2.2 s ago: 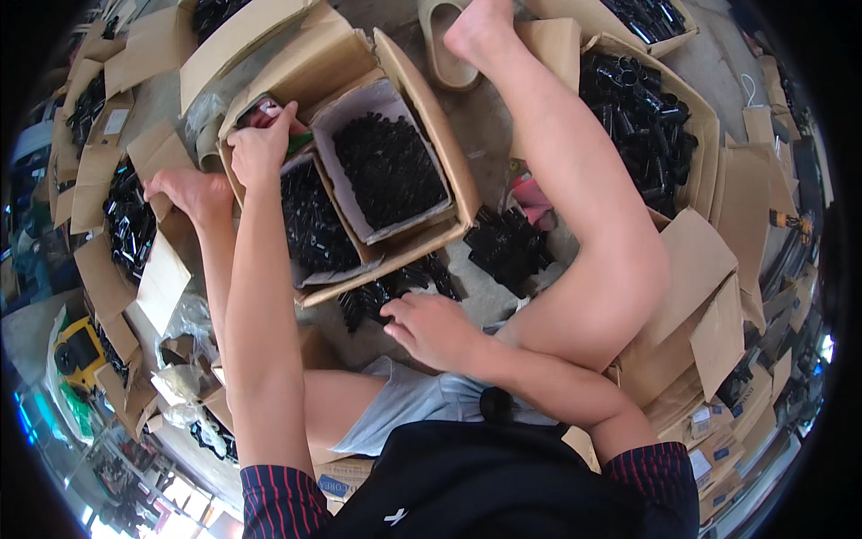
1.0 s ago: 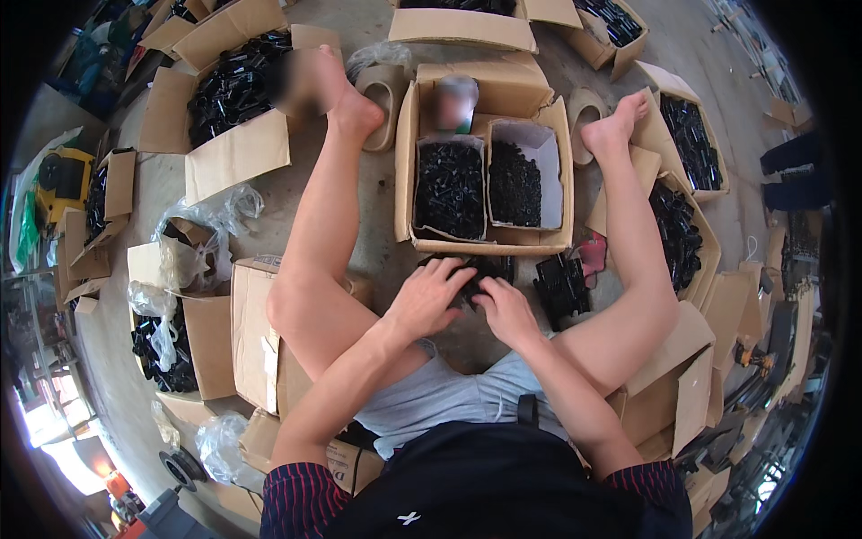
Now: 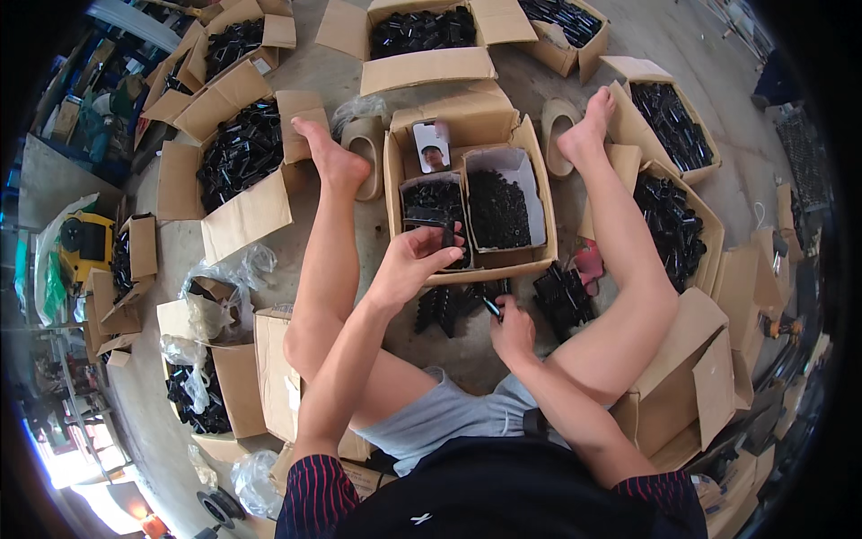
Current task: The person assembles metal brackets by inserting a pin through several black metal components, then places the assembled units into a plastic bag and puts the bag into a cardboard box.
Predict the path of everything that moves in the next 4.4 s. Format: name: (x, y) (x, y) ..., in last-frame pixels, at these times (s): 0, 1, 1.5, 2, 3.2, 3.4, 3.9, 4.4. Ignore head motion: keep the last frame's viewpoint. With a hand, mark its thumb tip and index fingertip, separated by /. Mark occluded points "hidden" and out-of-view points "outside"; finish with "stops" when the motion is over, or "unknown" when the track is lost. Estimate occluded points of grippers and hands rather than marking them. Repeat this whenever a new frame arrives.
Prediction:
black metal bracket (main joint piece): (439, 232) (447, 246) (384, 230) (359, 210) (395, 223) (420, 223) (418, 224) (401, 212)
black metal bracket half: (492, 307) (472, 229) (406, 195) (375, 178) (430, 199) (428, 198) (424, 195) (421, 192)
left hand: (455, 253)/(458, 238) (460, 264)/(473, 255) (402, 238)/(404, 227) (368, 218)/(375, 208) (422, 237)/(412, 228) (424, 236)/(405, 223) (400, 224)/(419, 221) (395, 220)/(401, 218)
right hand: (498, 319)/(502, 305) (491, 234)/(488, 223) (475, 205)/(476, 190) (440, 224)/(426, 222) (418, 232)/(425, 217) (421, 221)/(424, 220) (432, 213)/(434, 214) (487, 211)/(491, 202)

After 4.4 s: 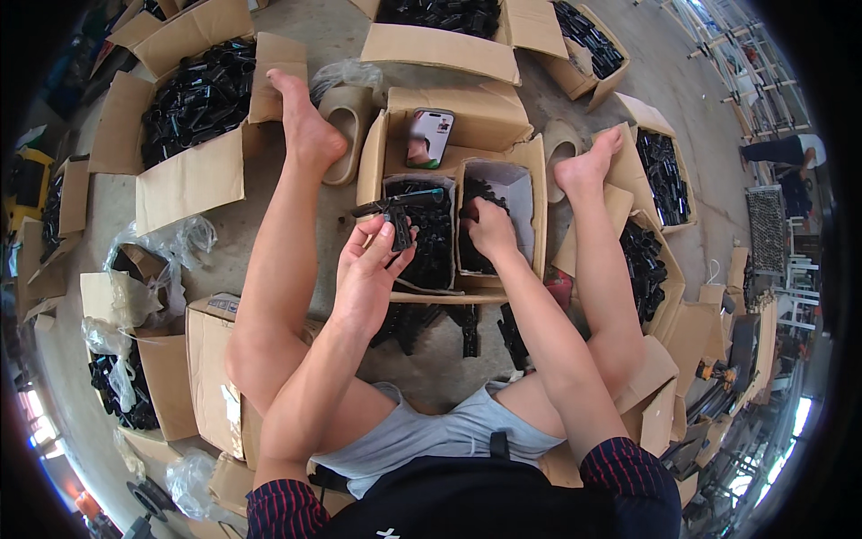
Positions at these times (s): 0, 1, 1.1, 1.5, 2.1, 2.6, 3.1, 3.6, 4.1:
black metal bracket (main joint piece): (391, 216) (409, 221) (410, 219) (402, 218) (408, 218) (403, 223) (411, 224) stops
black metal bracket half: (420, 197) (442, 207) (444, 207) (440, 209) (449, 216) (440, 215) (447, 218) stops
left hand: (383, 225)/(388, 221) (409, 237)/(405, 230) (409, 237)/(403, 229) (412, 239)/(401, 229) (419, 244)/(407, 231) (413, 247)/(403, 237) stops
right hand: (466, 220)/(471, 211) (450, 227)/(448, 219) (439, 228)/(440, 221) (425, 225)/(429, 220) (431, 230)/(436, 233) (424, 234)/(431, 234) (432, 237)/(433, 235) stops

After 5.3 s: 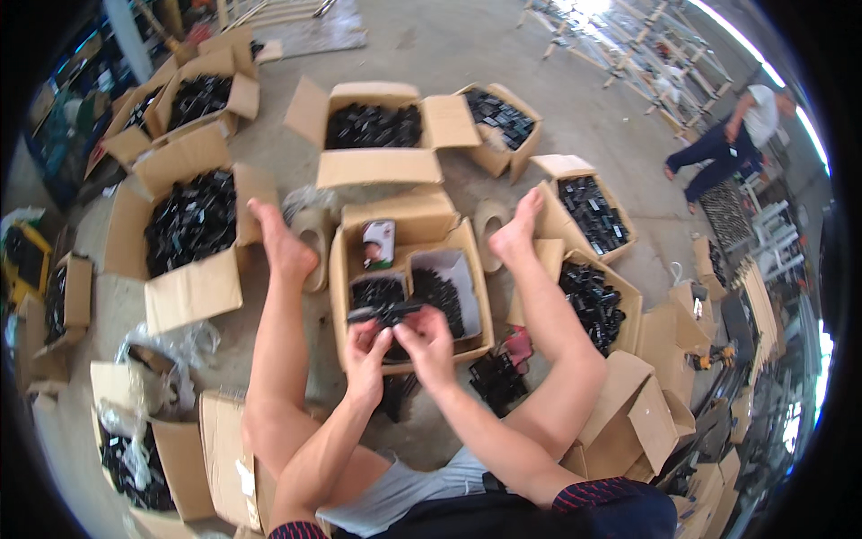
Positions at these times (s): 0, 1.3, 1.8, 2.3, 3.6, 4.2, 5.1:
black metal bracket (main joint piece): (381, 314) (380, 327) (404, 338) (398, 336) (328, 304) (337, 309) (351, 311)
black metal bracket half: (408, 307) (409, 355) hidden hidden hidden hidden hidden
black metal bracket half: hidden (445, 396) (450, 372) (433, 369) (364, 339) (368, 342) hidden
left hand: (388, 333)/(376, 325) (386, 327)/(394, 314) (396, 339)/(408, 326) (395, 341)/(403, 326) (324, 313)/(329, 294) (340, 316)/(347, 301) (357, 322)/(360, 304)
right hand: (405, 320)/(412, 307) (455, 414)/(462, 413) (456, 369)/(454, 359) (436, 368)/(432, 360) (376, 302)/(371, 290) (364, 315)/(367, 306) (372, 317)/(374, 313)

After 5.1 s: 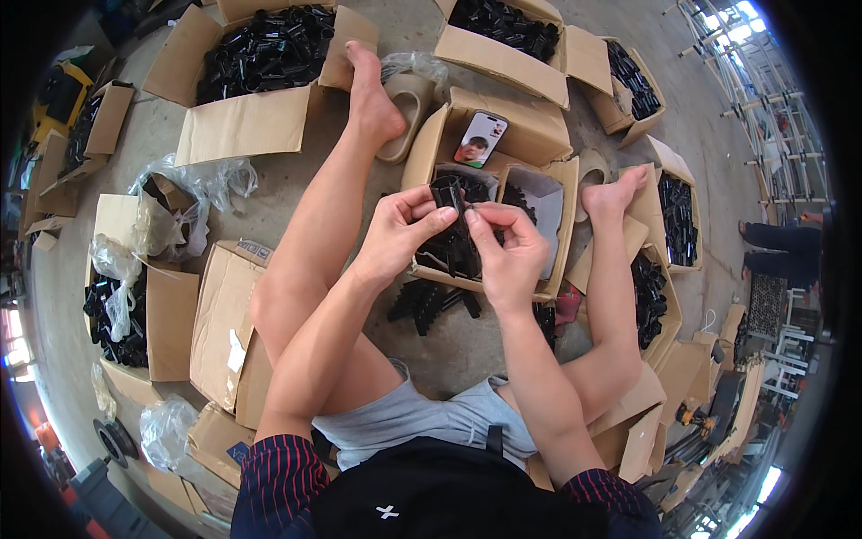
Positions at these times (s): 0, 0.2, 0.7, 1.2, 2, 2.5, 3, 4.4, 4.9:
black metal bracket (main joint piece): (448, 199) (452, 199) (445, 209) (464, 234) (451, 236) (461, 236) (463, 250) (480, 225) (483, 221)
black metal bracket half: hidden hidden (478, 247) (466, 261) (450, 281) (455, 283) hidden hidden hidden
left hand: (453, 214)/(459, 195) (453, 215)/(457, 197) (450, 220)/(451, 202) (465, 243)/(451, 221) (439, 222)/(452, 226) (449, 223)/(458, 232) (455, 225)/(453, 222) (473, 236)/(467, 223) (476, 234)/(470, 222)
right hand: (472, 216)/(476, 212) (473, 218)/(476, 216) (461, 233)/(469, 226) (461, 250)/(464, 237) (509, 218)/(514, 207) (500, 214)/(506, 206) (505, 207)/(511, 206) (484, 243)/(485, 240) (489, 234)/(490, 233)

